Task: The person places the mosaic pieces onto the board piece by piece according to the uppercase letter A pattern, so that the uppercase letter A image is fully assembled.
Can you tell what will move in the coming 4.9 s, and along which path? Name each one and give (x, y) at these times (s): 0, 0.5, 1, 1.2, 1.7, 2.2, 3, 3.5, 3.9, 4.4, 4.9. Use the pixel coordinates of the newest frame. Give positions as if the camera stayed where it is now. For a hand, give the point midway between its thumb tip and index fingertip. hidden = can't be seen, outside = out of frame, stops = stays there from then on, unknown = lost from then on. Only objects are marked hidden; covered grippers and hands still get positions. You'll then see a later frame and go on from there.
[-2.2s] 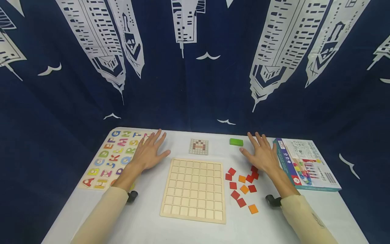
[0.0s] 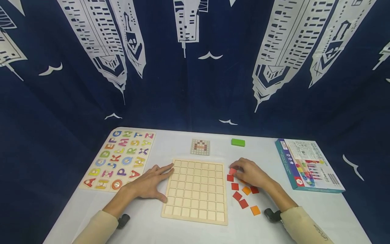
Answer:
red square mosaic tile: (233, 171) (232, 171) (232, 171) (232, 171) (230, 170) (220, 168) (205, 166) (199, 165) stops
right hand: (236, 171) (235, 171) (235, 171) (235, 171) (232, 169) (223, 167) (209, 164) (203, 162) stops

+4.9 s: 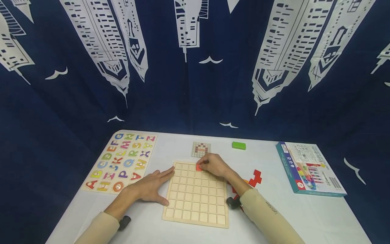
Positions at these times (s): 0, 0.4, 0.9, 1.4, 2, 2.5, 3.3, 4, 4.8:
right hand: (202, 165) (202, 165) (202, 165) (202, 166) (203, 165) (216, 168) (234, 179) (233, 181) (232, 180)

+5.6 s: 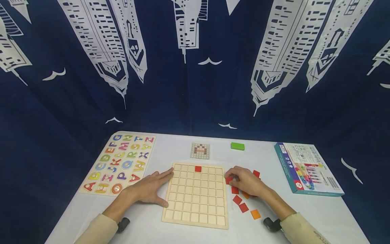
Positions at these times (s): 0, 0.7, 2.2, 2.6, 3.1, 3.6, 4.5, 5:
red square mosaic tile: (229, 180) (228, 179) (220, 175) (216, 174) (209, 175) (203, 176) (193, 175) (191, 175)
right hand: (231, 181) (230, 179) (223, 174) (219, 172) (212, 174) (207, 174) (197, 173) (195, 174)

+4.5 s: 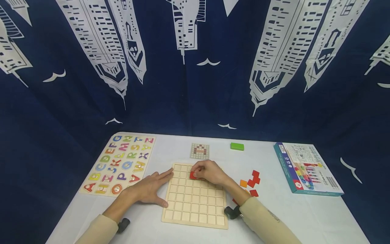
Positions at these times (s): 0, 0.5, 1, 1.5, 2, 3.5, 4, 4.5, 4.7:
right hand: (197, 174) (194, 174) (194, 173) (194, 173) (194, 173) (228, 179) (237, 189) stops

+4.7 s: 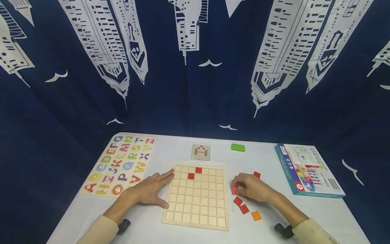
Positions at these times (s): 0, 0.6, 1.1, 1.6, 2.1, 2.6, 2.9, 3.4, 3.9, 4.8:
red square mosaic tile: (235, 190) (234, 189) (231, 188) (224, 187) (218, 184) (212, 179) (209, 177) (207, 176) stops
right hand: (237, 191) (236, 189) (234, 187) (228, 186) (223, 183) (215, 178) (212, 176) (210, 173) stops

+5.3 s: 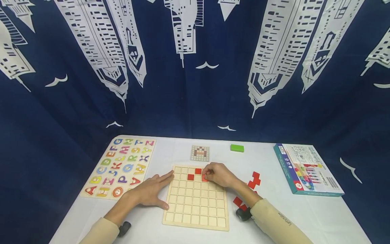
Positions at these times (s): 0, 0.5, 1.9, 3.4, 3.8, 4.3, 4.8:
right hand: (208, 176) (208, 176) (219, 177) (253, 184) stops

